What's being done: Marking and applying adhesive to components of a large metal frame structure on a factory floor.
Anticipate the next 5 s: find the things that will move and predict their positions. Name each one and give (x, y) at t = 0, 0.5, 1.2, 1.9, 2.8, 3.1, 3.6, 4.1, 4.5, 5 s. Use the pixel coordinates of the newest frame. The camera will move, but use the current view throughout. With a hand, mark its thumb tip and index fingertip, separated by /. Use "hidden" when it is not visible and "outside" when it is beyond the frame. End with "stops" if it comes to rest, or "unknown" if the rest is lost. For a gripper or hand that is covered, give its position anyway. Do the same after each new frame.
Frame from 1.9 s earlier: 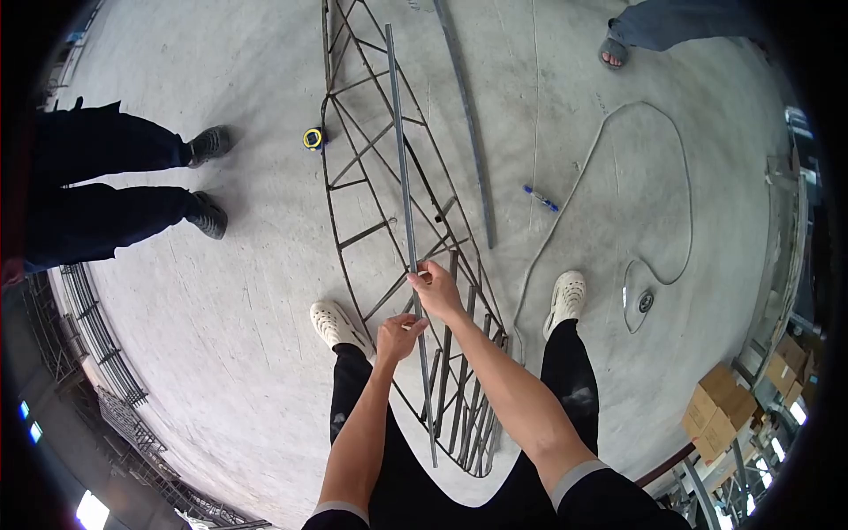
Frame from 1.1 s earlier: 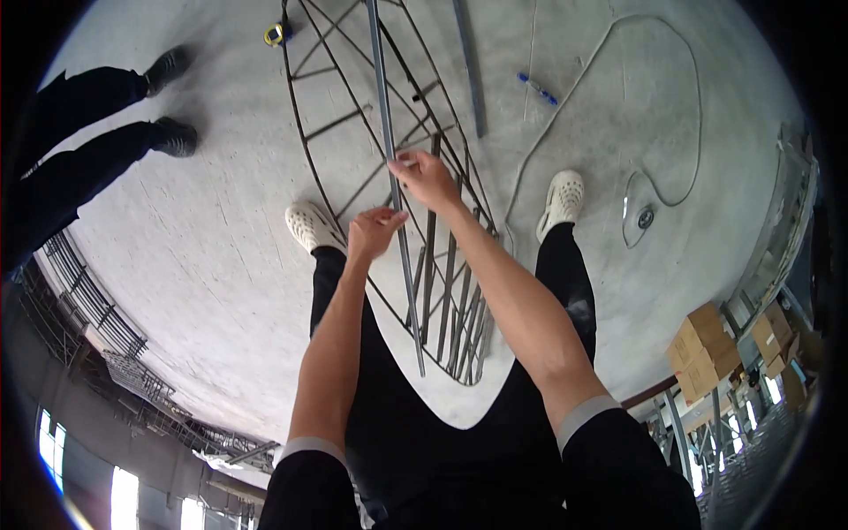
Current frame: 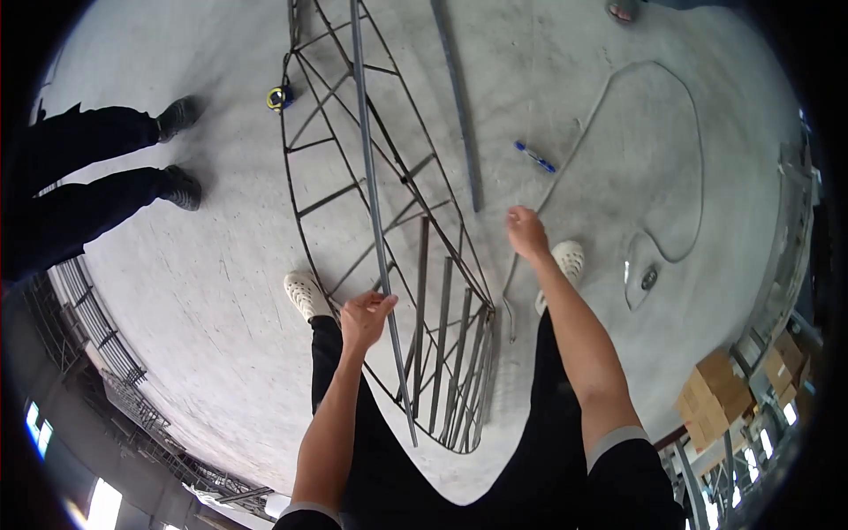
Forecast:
long gray metal bar: (374, 205) (371, 196) (374, 209) (374, 209) (373, 182) (373, 178) (374, 180) (386, 175) (390, 174) (386, 185)
blue and white marker: (535, 156) (536, 158) (457, 309) (455, 101) (401, 77) (392, 72) (406, 47) (312, 55) (306, 45) (447, 138)
left hand: (394, 297)/(383, 302) (395, 305)/(384, 313) (439, 327)/(435, 323) (378, 291)/(388, 300) (370, 193)/(380, 221) (369, 193)/(381, 222) (371, 194)/(382, 222) (377, 191)/(387, 217) stops
right hand: (507, 218)/(511, 212) (545, 172)/(555, 163) (474, 282)/(468, 288) (471, 76)/(462, 95) (402, 57)/(403, 82) (383, 58)/(390, 76) (399, 32)/(404, 52) (311, 59)/(338, 56) (309, 50)/(330, 47) (464, 134)/(469, 129)

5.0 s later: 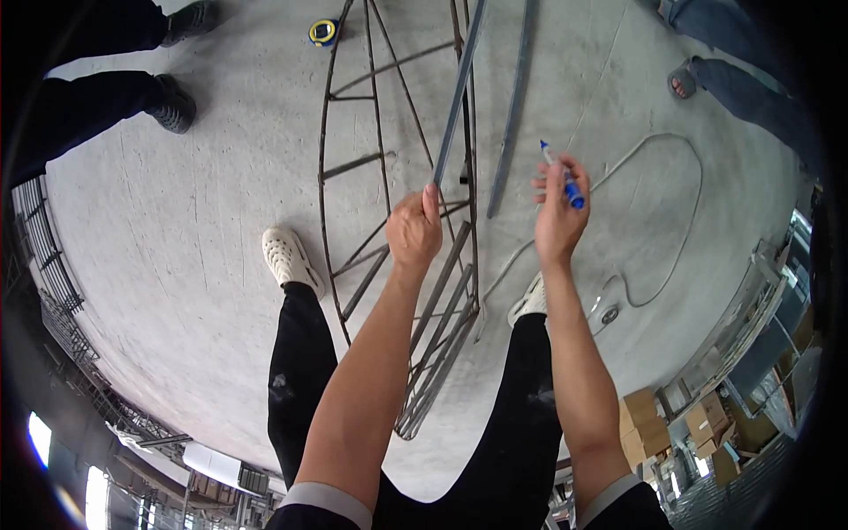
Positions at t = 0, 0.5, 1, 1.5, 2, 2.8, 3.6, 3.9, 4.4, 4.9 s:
long gray metal bar: (439, 175) (420, 217) (417, 232) (386, 255) (388, 321) (374, 312) (374, 313) (367, 308) (375, 314) (323, 212)
blue and white marker: (562, 175) (503, 294) (500, 446) (402, 442) (391, 426) (390, 429) (386, 430) (389, 431) (387, 429) (400, 426)
left hand: (432, 186)/(429, 211) (430, 172)/(423, 201) (436, 171)/(436, 188) (424, 152)/(424, 178) (415, 115)/(407, 97) (379, 97)/(390, 79) (384, 89)/(390, 79) (366, 83)/(370, 73) (382, 92)/(388, 80) (381, 95)/(390, 84)
right hand: (557, 167)/(555, 159) (491, 291)/(498, 282) (506, 445)/(508, 441) (409, 442)/(403, 437) (396, 425)/(394, 422) (397, 426)/(392, 424) (393, 428)/(387, 426) (395, 429)/(389, 429) (394, 426)/(388, 425) (404, 425)/(401, 422)

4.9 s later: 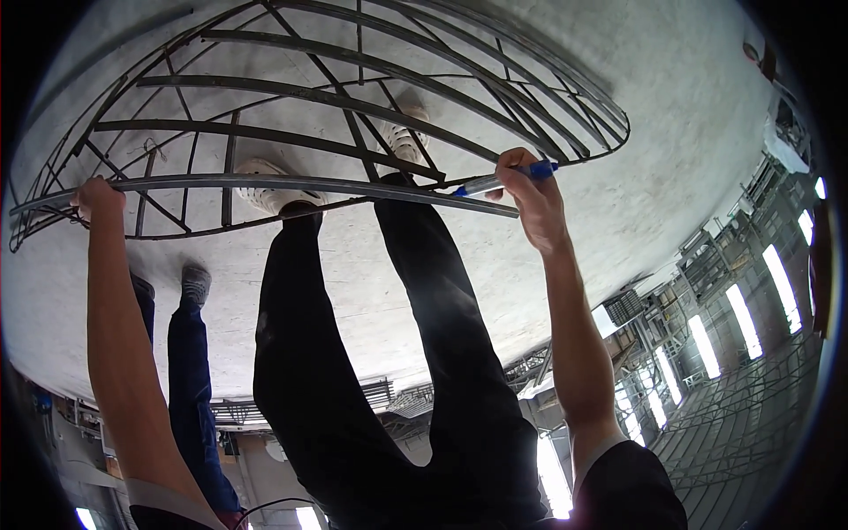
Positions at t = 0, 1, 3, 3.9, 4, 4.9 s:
long gray metal bar: (238, 180) (234, 160) (222, 126) (205, 149) (205, 153) (186, 155)
blue and white marker: (504, 179) (472, 239) (416, 253) (514, 230) (513, 218) (488, 264)
left hand: (108, 189)/(101, 186) (119, 173)/(108, 177) (70, 146)/(57, 145) (74, 186)/(98, 159) (72, 187)/(96, 165) (354, 352)/(351, 348)
right hand: (502, 170)/(499, 171) (461, 240)/(468, 226) (407, 249)/(410, 232) (488, 225)/(505, 210) (483, 221)/(499, 204) (480, 258)/(477, 261)

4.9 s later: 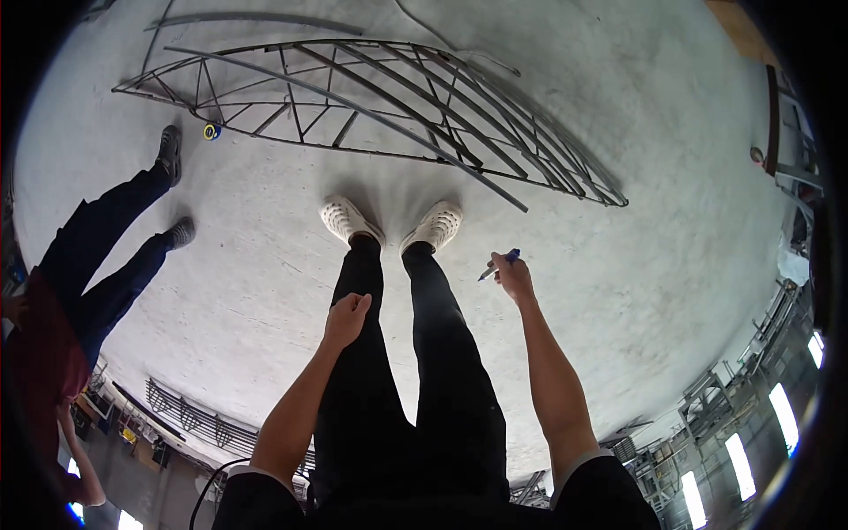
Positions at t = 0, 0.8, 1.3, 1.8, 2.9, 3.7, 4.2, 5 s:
blue and white marker: (500, 265) (438, 238) (429, 253) (396, 261) (358, 283) (359, 283) (334, 302) (333, 296)
left hand: (369, 297)/(364, 304) (307, 344)/(319, 361) (361, 356)/(363, 344) (322, 327)/(327, 321) (307, 309)/(319, 316) (319, 304)/(332, 311) (283, 291)/(297, 296) (312, 319)/(308, 311)
right hand: (494, 254)/(491, 265) (398, 240)/(420, 236) (387, 271)/(399, 280) (360, 285)/(365, 276) (326, 314)/(324, 303) (339, 288)/(345, 261) (308, 335)/(337, 336) (405, 247)/(414, 249)

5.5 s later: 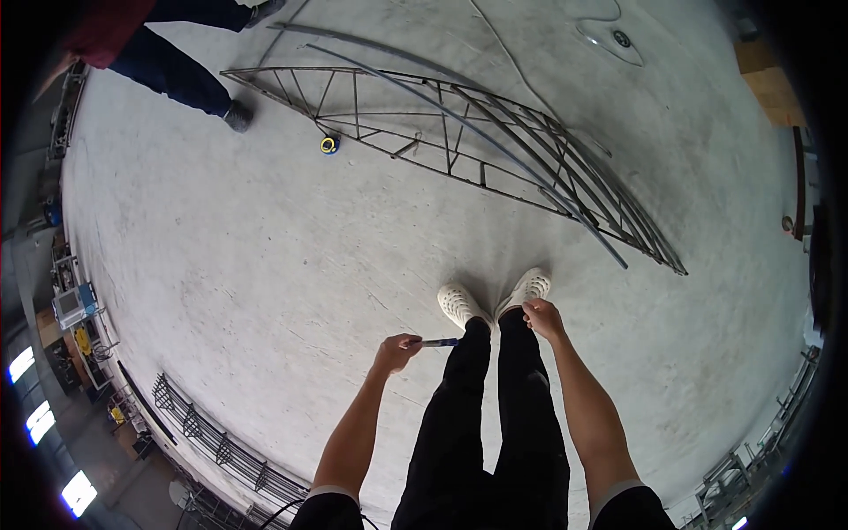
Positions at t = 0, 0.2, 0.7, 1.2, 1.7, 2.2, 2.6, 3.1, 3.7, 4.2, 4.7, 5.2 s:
long gray metal bar: (477, 130) (477, 130) (477, 130) (477, 130) (477, 130) (483, 148) (444, 117) (481, 147) (489, 150) (480, 141) (461, 126) (438, 107)
blue and white marker: (432, 343) (465, 333) (459, 314) (445, 241) stops
left hand: (420, 345)/(419, 339) (445, 335)/(446, 328) (440, 322)/(440, 316) (426, 316)/(426, 318) (461, 312)/(460, 315) (517, 285)/(514, 290) (503, 283)/(499, 289) (496, 305)/(495, 311) (490, 290)/(489, 296) (495, 298)/(493, 304) (497, 292)/(494, 299) (505, 351)/(494, 348)
right hand: (522, 305)/(523, 309) (493, 311)/(491, 320) (491, 297)/(489, 302) (507, 306)/(511, 305) (565, 267)/(570, 263) (598, 250)/(605, 248) (559, 203)/(561, 205) (545, 202)/(547, 190) (548, 204)/(548, 191) (547, 203)/(549, 193) (551, 210)/(554, 200) (566, 238)/(591, 217)

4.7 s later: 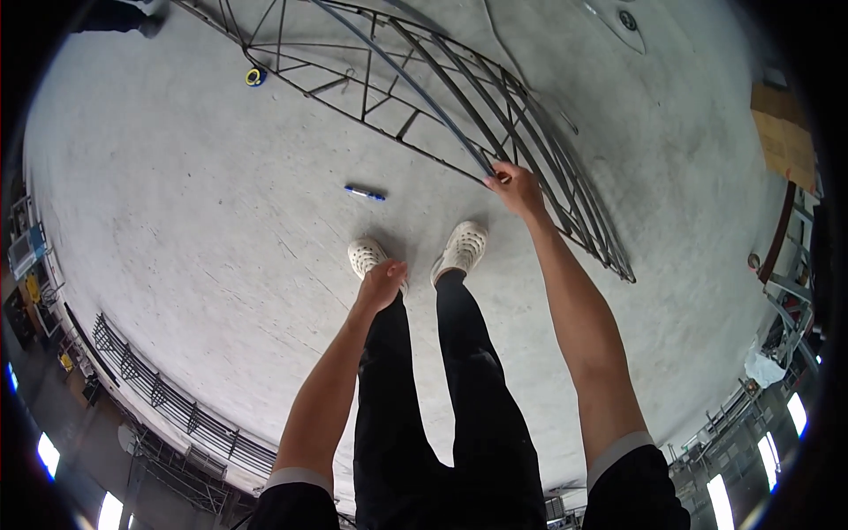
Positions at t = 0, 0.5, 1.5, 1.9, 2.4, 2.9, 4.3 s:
long gray metal bar: (391, 64) (362, 38) stops
left hand: (403, 264)/(401, 269) (409, 326)/(399, 321) (399, 374)/(386, 383) (378, 405)/(392, 420) (361, 402)/(375, 413) (355, 401)/(367, 412) (372, 397)/(376, 404)
right hand: (485, 179)/(494, 168) (497, 217)/(534, 200) (457, 374)/(483, 342) (438, 374)/(466, 357) (446, 364)/(461, 362) (446, 340)/(454, 338) (453, 227)/(460, 222)

